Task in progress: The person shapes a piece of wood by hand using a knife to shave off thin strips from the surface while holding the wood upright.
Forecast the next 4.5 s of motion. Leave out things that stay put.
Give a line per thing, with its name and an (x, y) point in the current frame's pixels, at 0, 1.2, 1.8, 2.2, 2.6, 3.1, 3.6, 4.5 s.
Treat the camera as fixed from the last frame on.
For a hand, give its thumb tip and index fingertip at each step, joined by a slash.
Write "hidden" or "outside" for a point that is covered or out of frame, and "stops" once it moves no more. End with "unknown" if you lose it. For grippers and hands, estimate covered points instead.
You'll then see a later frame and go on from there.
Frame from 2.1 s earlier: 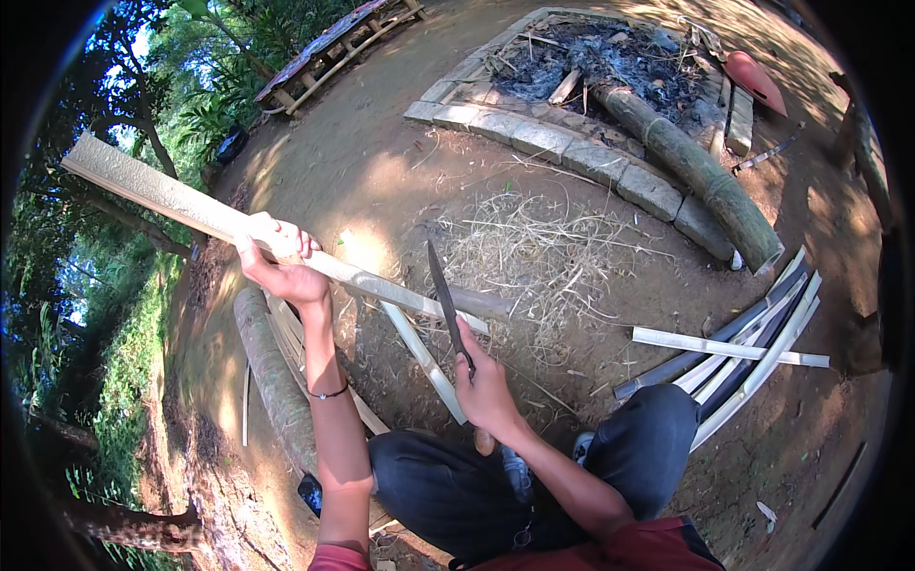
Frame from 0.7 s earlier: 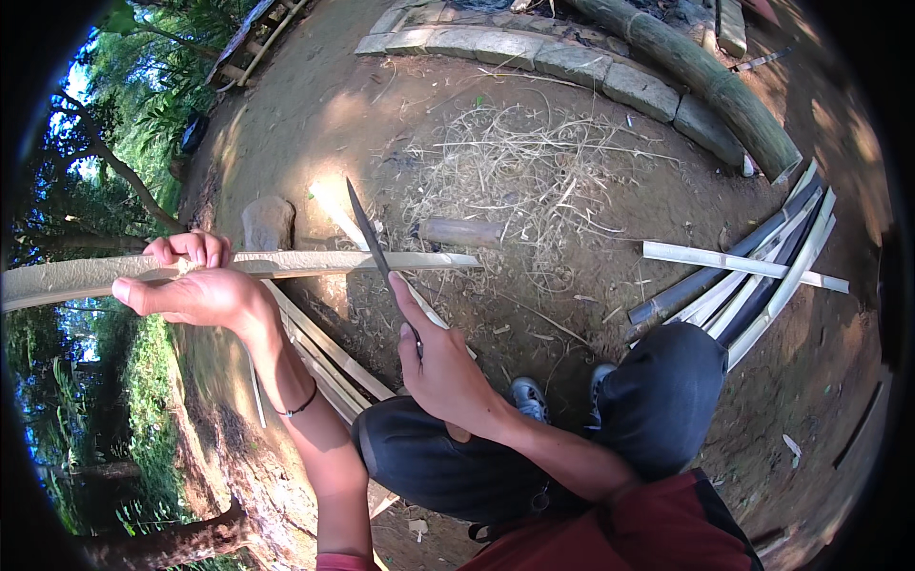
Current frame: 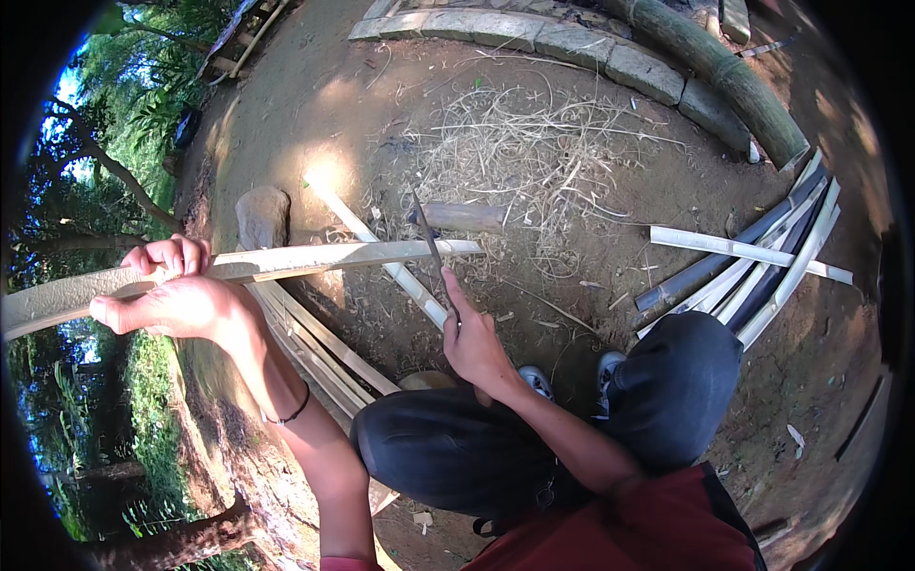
long pale bamboo slat: (257, 264) (274, 264) (265, 270) (267, 268) (272, 263) (266, 277) (189, 248) (199, 216)
large knife with wooden handle: (448, 293) (447, 275) (424, 272) (453, 284) (449, 287) (479, 293) (375, 237) (410, 264)
left hand: (91, 322)/(145, 255) (97, 339)/(154, 270) (94, 337)/(147, 274) (91, 337)/(145, 271) (87, 318)/(146, 258) (98, 328)/(142, 286) (93, 296)/(162, 226) (82, 268)/(198, 170)
right hand: (450, 319)/(453, 265) (448, 298)/(450, 242) (431, 303)/(430, 251) (454, 305)/(458, 261) (452, 319)/(455, 265) (481, 313)/(483, 273) (408, 280)/(378, 199) (425, 307)/(413, 209)

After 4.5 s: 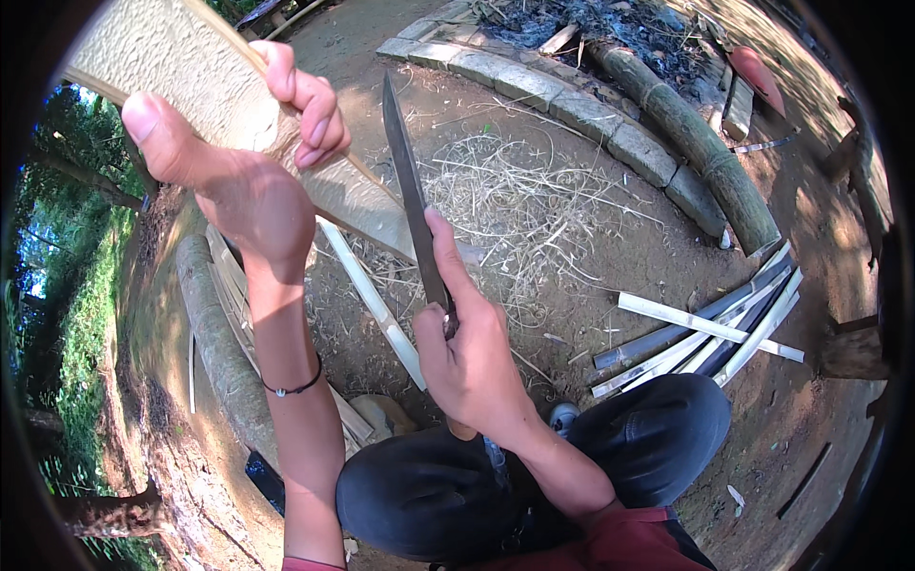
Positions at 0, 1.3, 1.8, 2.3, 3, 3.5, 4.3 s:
long pale bamboo slat: (272, 136) (310, 219) (280, 251) (267, 246) (252, 251) (267, 251) (279, 244)
large knife with wooden handle: (432, 271) (438, 296) (442, 326) (466, 317) (419, 318) (434, 313) (435, 301)
left hand: (113, 120)/(282, 92) (68, 160)/(151, 128) (76, 226)/(138, 204) (87, 213)/(147, 192) (80, 226)/(93, 226) (101, 203)/(106, 193) (99, 205)/(116, 193)
right hand: (437, 317)/(447, 220) (438, 327)/(452, 269) (435, 343)/(451, 313) (467, 319)/(469, 294) (419, 343)/(430, 295) (436, 341)/(449, 295) (437, 332)/(449, 281)

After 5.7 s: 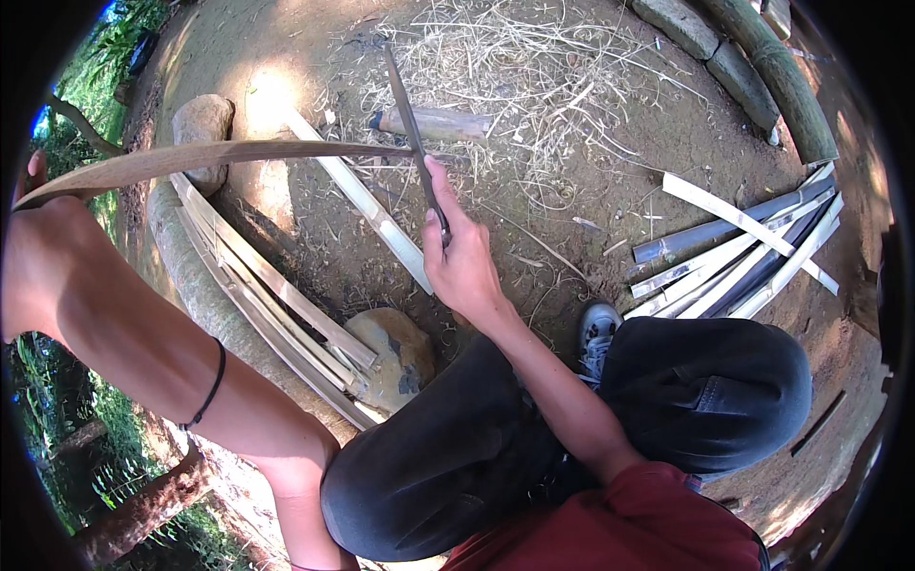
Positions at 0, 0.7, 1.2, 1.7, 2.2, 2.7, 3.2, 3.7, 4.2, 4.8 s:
long pale bamboo slat: (214, 153) (236, 127) (102, 200) (169, 169) (202, 127) (229, 75) (203, 140) (229, 158) (218, 163) (234, 153)
large knife with wooden handle: (426, 183) (485, 214) (488, 205) (419, 186) (484, 192) (505, 212) (473, 201) (435, 207) (451, 234) (470, 243)
right hand: (441, 221)/(450, 159) (473, 238)/(485, 192) (499, 220)/(507, 191) (433, 232)/(434, 152) (487, 217)/(496, 159) (494, 224)/(502, 179) (471, 225)/(483, 170) (448, 276)/(453, 199) (457, 281)/(463, 213) (474, 272)/(480, 213)

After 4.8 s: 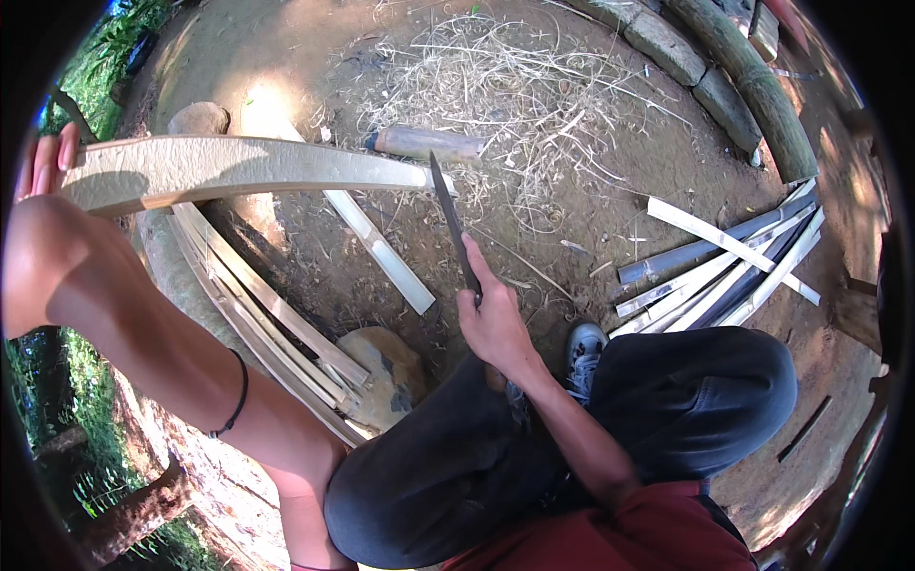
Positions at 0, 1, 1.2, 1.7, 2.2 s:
long pale bamboo slat: (236, 164) (195, 169) (201, 157) (207, 158) (235, 145)
large knife with wooden handle: (466, 266) (504, 234) (494, 213) (459, 235) (477, 230)
right hand: (469, 293)/(475, 237) (499, 243)/(498, 257) (487, 233)/(492, 234) (461, 255)/(469, 260) (465, 251)/(472, 253)

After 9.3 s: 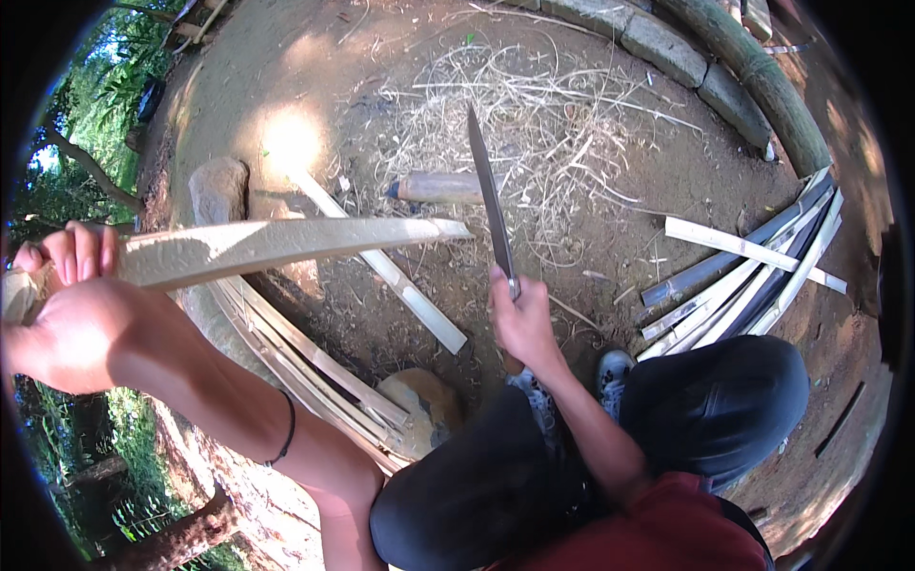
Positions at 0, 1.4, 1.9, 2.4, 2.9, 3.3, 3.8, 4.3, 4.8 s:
long pale bamboo slat: (243, 247) (243, 293) (243, 322) (239, 300) (255, 311) (257, 299) (262, 300) (257, 292) (257, 284)
large knife with wooden handle: (500, 250) (520, 230) (560, 236) (553, 247) (426, 290) (444, 276) (426, 283) (427, 291) (457, 296)
left hand: (33, 286)/(48, 256) (48, 409)/(71, 339) (63, 427)/(68, 411) (50, 448)/(59, 312) (70, 477)/(59, 359) (53, 457)/(59, 353) unknown
right hand: (497, 276)/(496, 308) (510, 255)/(513, 294) (549, 250)/(551, 289) (540, 262)/(546, 300) (439, 318)/(458, 347) (452, 304)/(460, 335) (442, 321)/(451, 344) (444, 324)/(451, 345) (456, 311)/(463, 328)

